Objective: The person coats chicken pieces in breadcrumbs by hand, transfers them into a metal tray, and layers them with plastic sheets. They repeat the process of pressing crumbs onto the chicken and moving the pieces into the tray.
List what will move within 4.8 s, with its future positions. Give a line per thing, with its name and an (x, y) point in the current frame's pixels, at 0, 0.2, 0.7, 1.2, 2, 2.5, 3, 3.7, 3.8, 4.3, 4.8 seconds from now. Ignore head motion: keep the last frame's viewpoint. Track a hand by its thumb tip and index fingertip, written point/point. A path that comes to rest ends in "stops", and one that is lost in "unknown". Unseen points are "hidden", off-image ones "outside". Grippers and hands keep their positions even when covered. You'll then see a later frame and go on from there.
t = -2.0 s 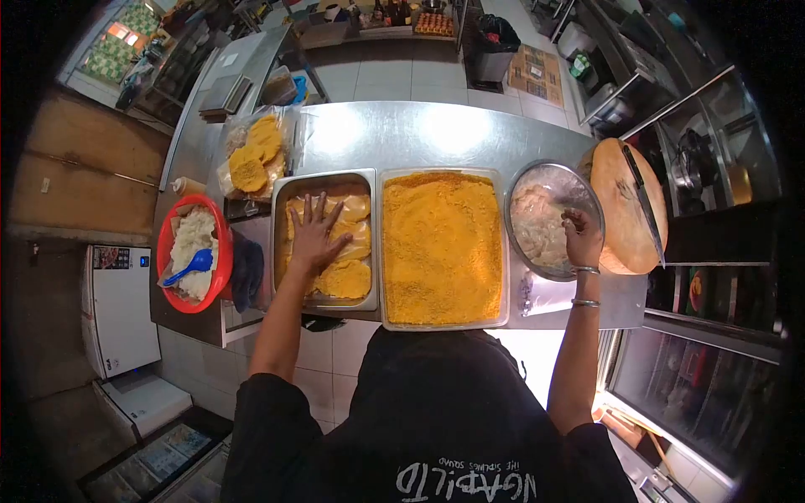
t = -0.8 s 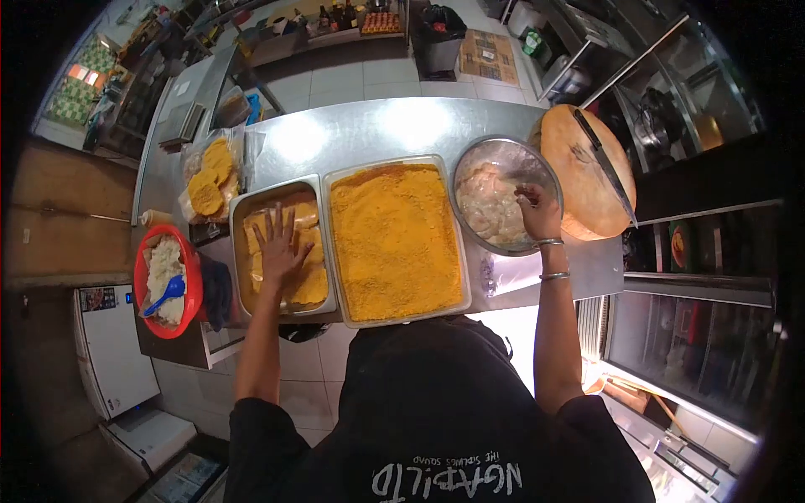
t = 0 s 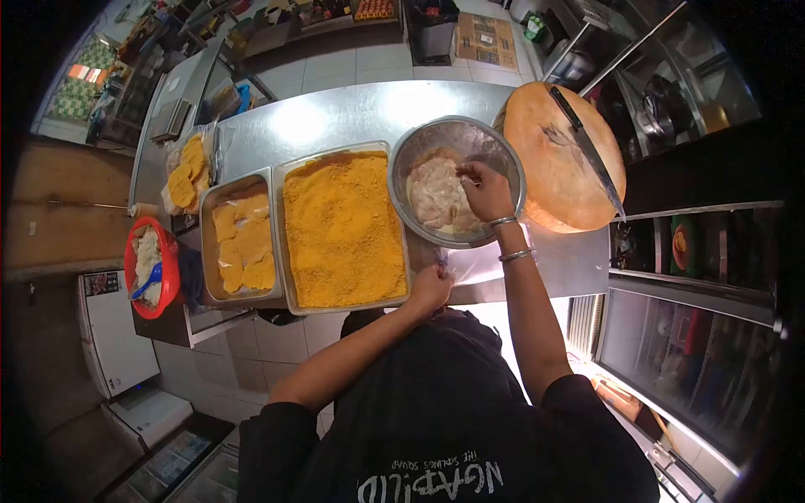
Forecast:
clear plastic sheet: (475, 264) (477, 265) (476, 266) (474, 266) (477, 267) (479, 267) (477, 267) (474, 262) (478, 262) (385, 264) (230, 255)
left hand: (457, 275)/(445, 276) (453, 276)/(450, 273) (451, 267)/(448, 253) (456, 276)/(446, 269) (461, 267)/(450, 263) (457, 269)/(454, 264) (459, 278)/(449, 272) (438, 261)/(435, 260) (450, 256)/(449, 254) (339, 251)/(342, 248) (185, 236)/(195, 231)

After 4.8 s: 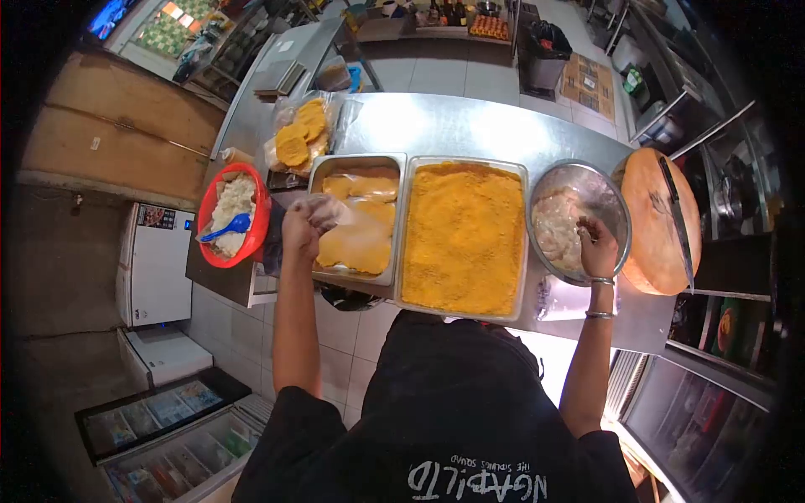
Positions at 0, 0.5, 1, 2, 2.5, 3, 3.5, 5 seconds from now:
clear plastic sheet: (348, 229) (329, 218) (340, 222) (335, 234) (350, 233) (356, 220) stops
left hand: (304, 194)/(316, 193) (305, 171)/(306, 179) (350, 186)/(341, 191) (381, 213)/(370, 214) (361, 233)/(363, 208) (387, 246)/(358, 206) (362, 231)/(344, 214) (367, 237)/(344, 221)
right hand: (583, 227)/(583, 217) (582, 233)/(583, 223) (589, 237)/(591, 229) (590, 232)/(590, 224) (589, 237)/(590, 228) (584, 234)/(592, 218) (567, 229)/(578, 207) (578, 214)/(578, 201)

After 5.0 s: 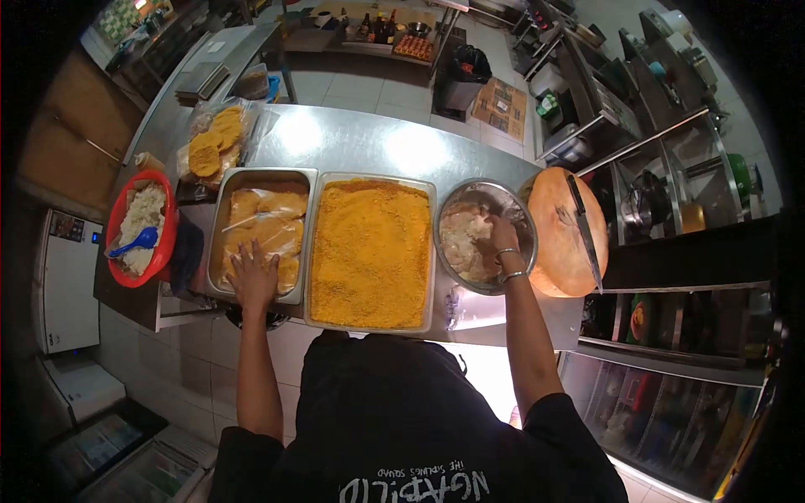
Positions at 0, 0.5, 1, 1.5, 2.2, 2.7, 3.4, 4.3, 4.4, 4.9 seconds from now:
chicken fillet: hidden hidden (493, 236) (503, 236) (388, 249) (387, 243) hidden hidden hidden (378, 253)
right hand: (485, 228)/(485, 217) (479, 233)/(481, 223) (502, 221)/(499, 219) (510, 225)/(508, 219) (403, 237)/(399, 227) (503, 222)/(508, 212) (525, 246)/(528, 239) (511, 237)/(513, 229) (514, 236)/(516, 228) (526, 244)/(528, 235)

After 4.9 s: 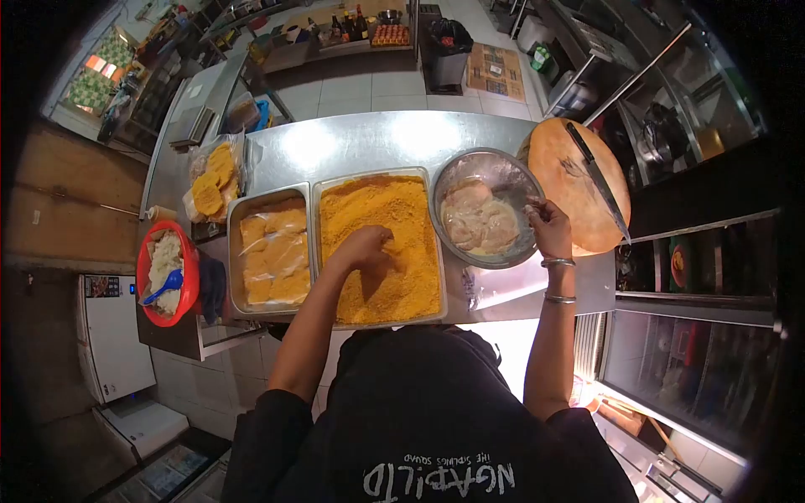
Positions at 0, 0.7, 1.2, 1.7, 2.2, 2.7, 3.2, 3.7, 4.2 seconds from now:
chicken fillet: (384, 248) (382, 231) hidden hidden hidden hidden (372, 225) (383, 232) hidden
left hand: (392, 260)/(388, 239) (369, 283)/(347, 262) (374, 202)/(347, 191) unknown
right hand: (527, 207)/(528, 197) (524, 210)/(527, 201) (528, 205)/(529, 196) (527, 206)/(528, 199) (508, 201)/(509, 194) (512, 200)/(514, 191) (514, 206)/(516, 196) stops

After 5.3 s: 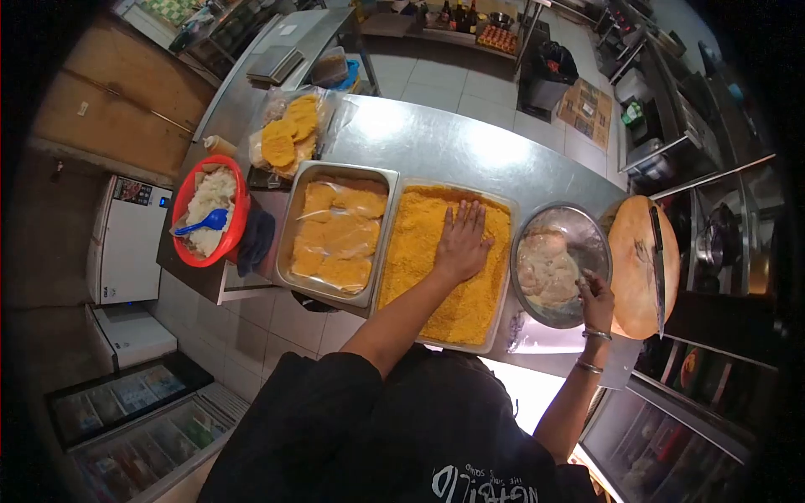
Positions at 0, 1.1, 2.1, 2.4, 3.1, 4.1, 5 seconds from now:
clear plastic sheet: (337, 234) (337, 234) hidden hidden (332, 384) (327, 257) (325, 257)
left hand: (492, 237)/(481, 204) (479, 223)/(463, 195) (420, 272)/(410, 250) (345, 375)/(334, 386) (328, 383)/(333, 374) (361, 244)/(323, 216) (421, 241)/(409, 246)
right hand: (580, 280)/(584, 269) (585, 286)/(587, 275) (592, 292)/(596, 280) (593, 285)/(594, 273) (588, 245)/(589, 233) (598, 289)/(602, 278) (585, 274)/(589, 264)

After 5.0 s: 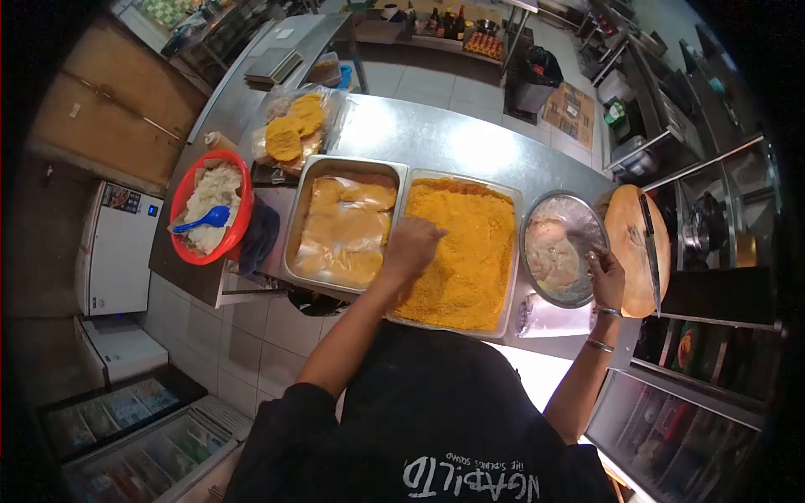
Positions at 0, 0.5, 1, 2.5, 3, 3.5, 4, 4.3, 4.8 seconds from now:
clear plastic sheet: (342, 245) (324, 259) (295, 282) (339, 224) (333, 223) (332, 195) (345, 229) (356, 228) (345, 218)
left hand: (438, 226)/(426, 232) (380, 219)/(368, 210) (338, 216)/(330, 216) (355, 180)/(363, 171) (343, 182)/(349, 177) (336, 161)/(335, 162) (350, 175)/(353, 175) (355, 175)/(363, 175) (320, 188)/(320, 178)
right hand: (589, 254)/(592, 244) (596, 266)/(599, 256) (585, 258)/(587, 249) (573, 272)/(577, 260) (570, 273)/(576, 262) (556, 266)/(562, 257) (547, 265)/(551, 252) stops

